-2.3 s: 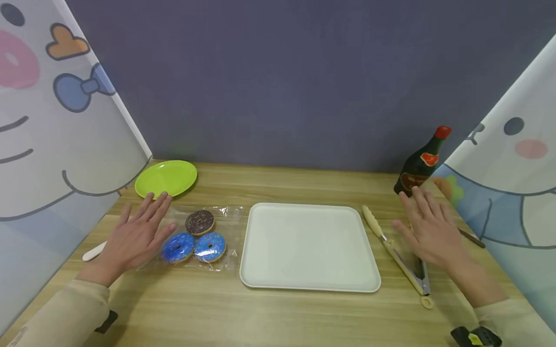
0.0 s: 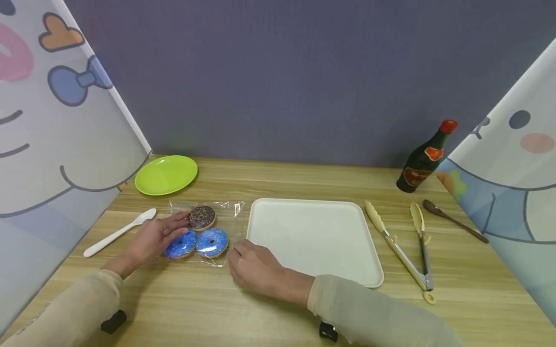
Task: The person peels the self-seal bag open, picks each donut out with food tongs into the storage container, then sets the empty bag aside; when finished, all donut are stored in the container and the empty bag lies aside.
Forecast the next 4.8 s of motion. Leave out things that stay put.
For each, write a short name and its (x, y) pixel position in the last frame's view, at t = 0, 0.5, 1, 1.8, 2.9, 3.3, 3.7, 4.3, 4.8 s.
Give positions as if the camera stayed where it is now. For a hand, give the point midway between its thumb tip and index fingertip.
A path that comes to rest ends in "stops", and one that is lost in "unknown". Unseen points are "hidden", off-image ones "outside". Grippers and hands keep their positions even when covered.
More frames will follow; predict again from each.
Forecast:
right hand: (230, 268) (240, 266) (234, 258) (243, 253) (237, 236) (248, 235) (242, 228) (237, 223) (249, 220)

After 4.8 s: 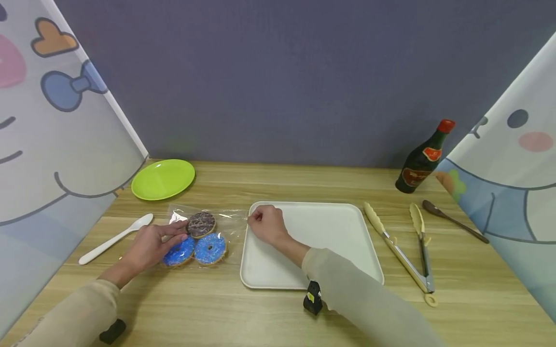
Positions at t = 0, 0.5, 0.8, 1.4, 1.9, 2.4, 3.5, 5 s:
metal food tongs with cream tips: (407, 249) (407, 249) (407, 249) (407, 249) (407, 249) (407, 249) (407, 248) (412, 237)
left hand: (181, 236) (181, 237) (181, 238) (177, 235) (175, 233) (171, 233) stops
right hand: (247, 224) (245, 221) (250, 221) (273, 228) (331, 241) (412, 248) (422, 265) (434, 251)

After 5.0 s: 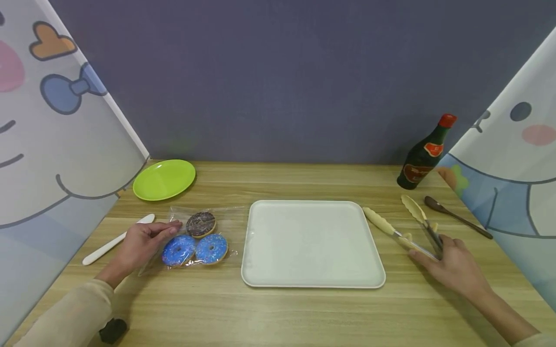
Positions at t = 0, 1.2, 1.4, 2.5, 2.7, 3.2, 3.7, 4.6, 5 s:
metal food tongs with cream tips: (414, 234) (331, 235) (316, 237) (286, 243) (284, 242) (277, 240) (274, 241) (266, 241) (263, 243)
right hand: (436, 248) (347, 246) (332, 246) (298, 251) (297, 251) (290, 247) (287, 247) (279, 244) (275, 245)

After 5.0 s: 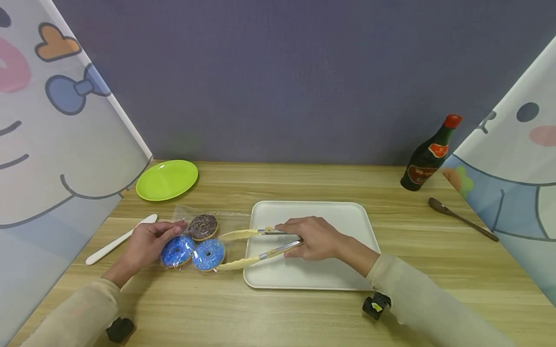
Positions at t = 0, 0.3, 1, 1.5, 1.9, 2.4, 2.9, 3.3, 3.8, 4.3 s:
metal food tongs with cream tips: (265, 244) (263, 245) (264, 243) (273, 243) (279, 242) (285, 241) (306, 238) (321, 228) (321, 222) (321, 222)
light blue sprinkled donut: (208, 254) (208, 256) (210, 254) (219, 251) (225, 249) (230, 248) (249, 239) (268, 223) (272, 214) (273, 213)
right hand: (278, 246) (277, 246) (278, 246) (287, 246) (294, 245) (302, 246) (322, 244) (340, 235) (339, 229) (338, 228)

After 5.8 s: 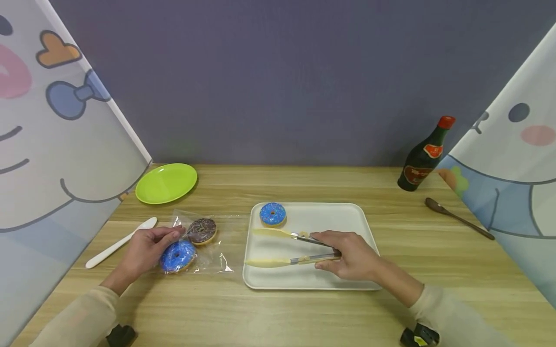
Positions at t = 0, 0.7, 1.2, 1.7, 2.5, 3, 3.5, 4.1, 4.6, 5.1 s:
metal food tongs with cream tips: (296, 250) (274, 243) (262, 247) (249, 243) (245, 242) (249, 243) (261, 249) (288, 254) (299, 256) (303, 258)
chocolate sprinkled donut: (202, 231) (202, 231) (202, 231) (202, 231) (201, 230) (204, 232) (214, 240) (237, 241) (248, 242) (253, 244)
right hand: (313, 256) (290, 252) (277, 255) (262, 251) (256, 250) (262, 251) (276, 259) (305, 265) (317, 268) (321, 270)

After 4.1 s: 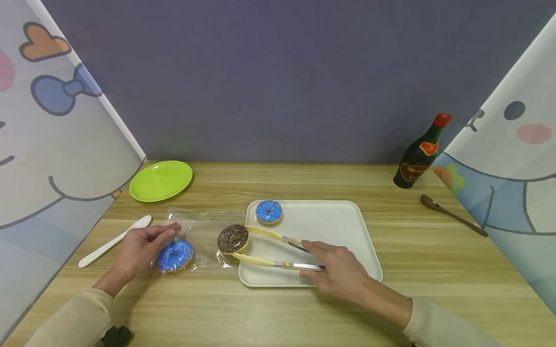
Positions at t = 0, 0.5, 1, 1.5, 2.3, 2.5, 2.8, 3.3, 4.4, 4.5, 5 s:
metal food tongs with cream tips: (284, 253) (295, 255) (299, 257) (300, 256) (341, 240) (341, 237) (340, 234) (345, 236) (316, 243) (308, 246) (276, 250)
chocolate sprinkled donut: (233, 240) (244, 241) (249, 243) (252, 242) (297, 215) (299, 213) (300, 212) (305, 213) stops
right hand: (302, 263) (314, 267) (318, 268) (320, 269) (363, 254) (365, 251) (363, 249) (367, 249) (335, 254) (324, 257) (288, 259)

